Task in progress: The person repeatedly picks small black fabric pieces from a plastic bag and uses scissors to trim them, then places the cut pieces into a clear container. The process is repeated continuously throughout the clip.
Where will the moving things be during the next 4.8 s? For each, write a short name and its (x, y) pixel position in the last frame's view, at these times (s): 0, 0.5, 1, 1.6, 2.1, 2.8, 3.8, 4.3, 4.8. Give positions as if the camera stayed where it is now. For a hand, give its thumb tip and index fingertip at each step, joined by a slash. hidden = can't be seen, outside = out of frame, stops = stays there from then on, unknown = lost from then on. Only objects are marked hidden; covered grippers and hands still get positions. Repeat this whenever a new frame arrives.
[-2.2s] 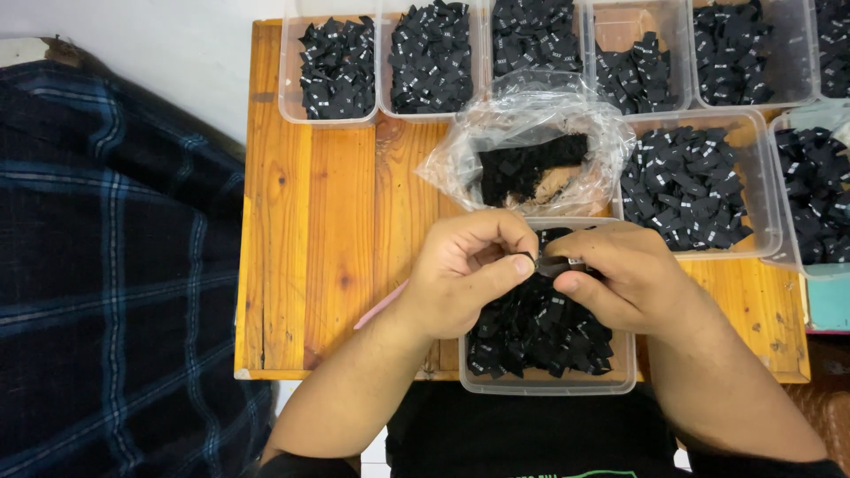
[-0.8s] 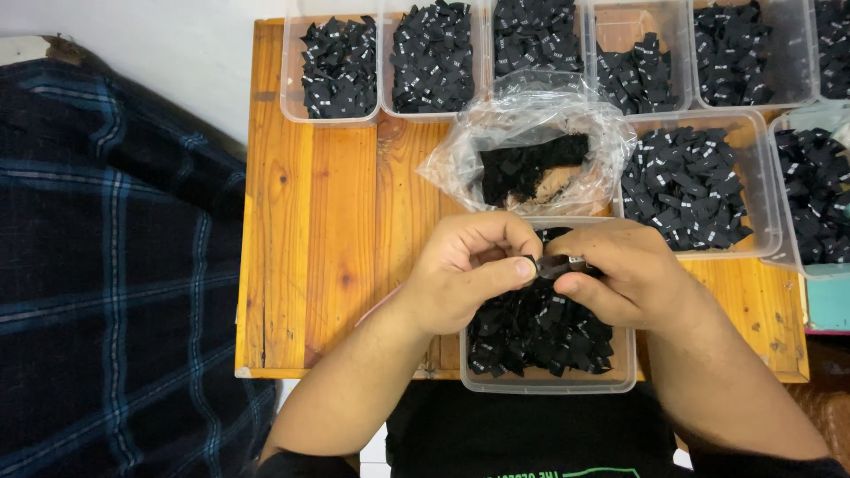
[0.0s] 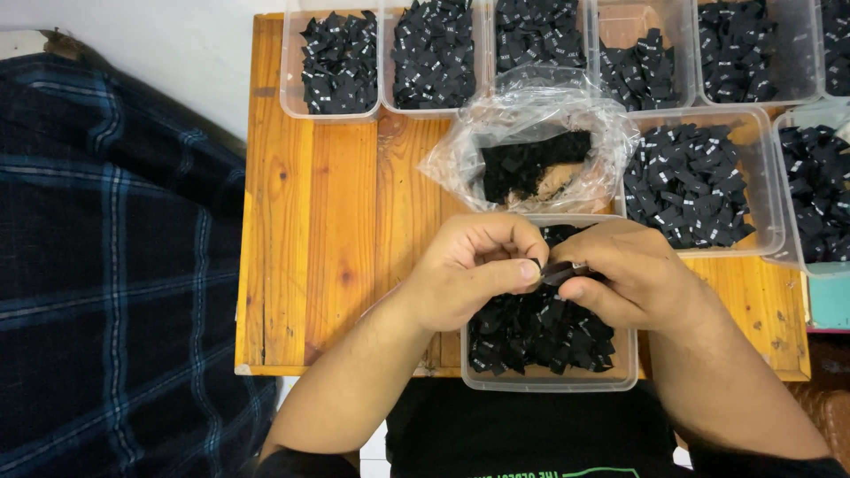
black thread snips: (572, 268) (571, 267) (574, 210) (573, 206) (579, 200) (599, 215) (726, 188) (615, 241) (581, 260)
left hand: (536, 270)/(541, 271) (536, 266)/(541, 270) (552, 251)/(554, 249) (575, 275)/(566, 286) (552, 226)/(553, 220) (536, 214)/(556, 216) (542, 221)/(544, 217) (491, 214)/(510, 216) (511, 206)/(527, 205)
right hand: (556, 283)/(545, 268) (556, 275)/(547, 267) (561, 216)/(564, 199) (564, 216)/(564, 188) (548, 207)/(567, 173) (567, 218)/(559, 219) (701, 182)/(697, 197) (587, 249)/(577, 228) (564, 277)/(563, 265)

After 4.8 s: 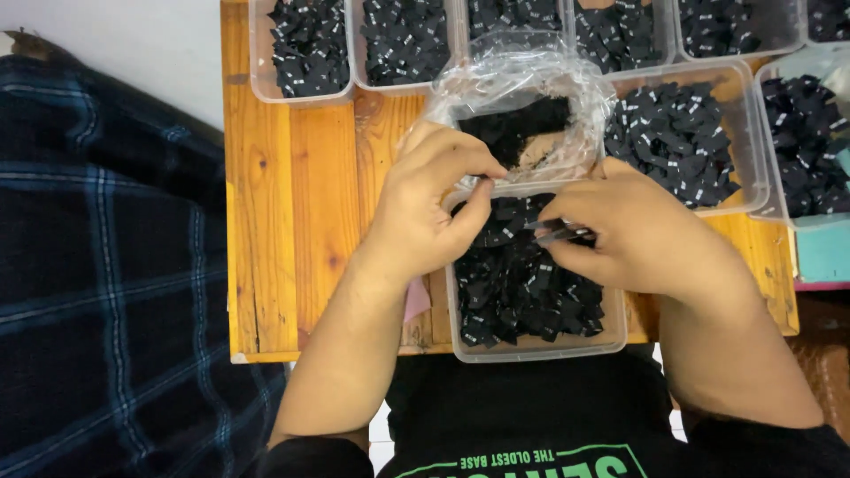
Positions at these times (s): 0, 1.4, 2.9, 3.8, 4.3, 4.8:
black thread snips: (563, 231) (601, 143) (592, 152) (611, 138) (602, 146) (601, 149)
small black fabric label: hidden (520, 138) (518, 150) (522, 145) (518, 160) (520, 168)
left hand: (486, 178)/(501, 176) (515, 151)/(508, 125) (518, 158)/(500, 93) (502, 146)/(507, 129) (533, 161)/(525, 134) (529, 167)/(522, 134)
right hand: (547, 249)/(546, 237) (539, 152)/(535, 137) (537, 156)/(537, 153) (550, 143)/(543, 136) (543, 158)/(540, 149) (537, 161)/(536, 155)

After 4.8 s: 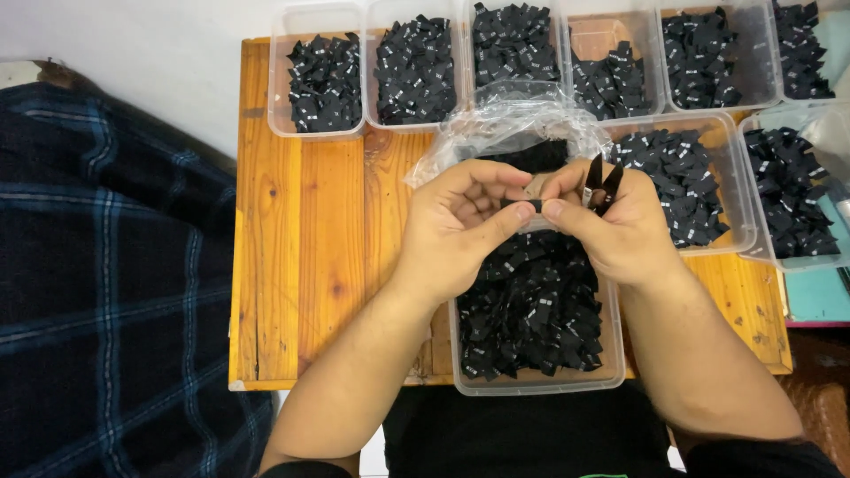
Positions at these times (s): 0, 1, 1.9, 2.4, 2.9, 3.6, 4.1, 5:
black thread snips: (600, 189) (599, 185) (559, 186) (553, 203) (553, 207) (557, 206) (554, 209) (557, 214)
small black fabric label: (523, 204) (521, 201) (513, 183) (511, 193) (510, 199) (511, 200) stops
left hand: (533, 204)/(527, 174) (527, 201)/(523, 174) (503, 185)/(506, 173) (505, 192)/(509, 189) (506, 199)/(510, 198) (504, 197)/(509, 200) (504, 198)/(509, 206) (505, 201)/(510, 208)
right hand: (540, 198)/(539, 192) (540, 200)/(539, 190) (576, 177)/(544, 168) (532, 210)/(530, 183) (525, 215)/(525, 188) (524, 212)/(527, 185) (524, 215)/(527, 188) (527, 223)/(532, 200)

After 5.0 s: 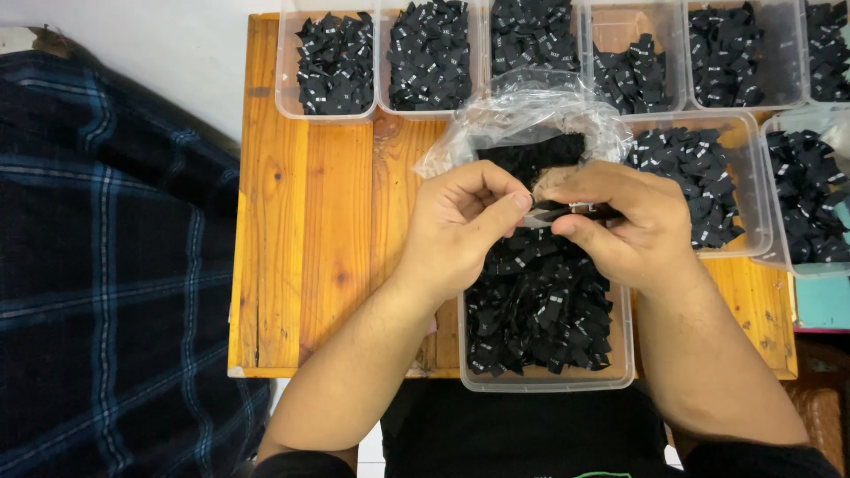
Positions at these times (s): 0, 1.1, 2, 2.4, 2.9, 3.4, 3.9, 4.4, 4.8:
black thread snips: (576, 210) (579, 199) (596, 188) (604, 192) (617, 188) (600, 190) (607, 190) (605, 186) (574, 194)
small black fabric label: (533, 199) (532, 195) (536, 185) (553, 201) (553, 204) (546, 194) (546, 203) (549, 202) (531, 198)
left hand: (525, 194)/(530, 202) (526, 197)/(528, 206) (528, 192)/(531, 184) (552, 208)/(549, 200) (553, 211)/(553, 194) (539, 203)/(538, 190) (548, 210)/(547, 196) (546, 205)/(547, 195) (523, 199)/(522, 199)
right hand: (545, 219)/(551, 195) (562, 216)/(558, 180) (576, 200)/(565, 162) (559, 206)/(562, 208) (569, 195)/(569, 199) (563, 202)/(555, 195) (559, 201)/(556, 207) (565, 196)/(564, 206) (559, 204)/(544, 183)

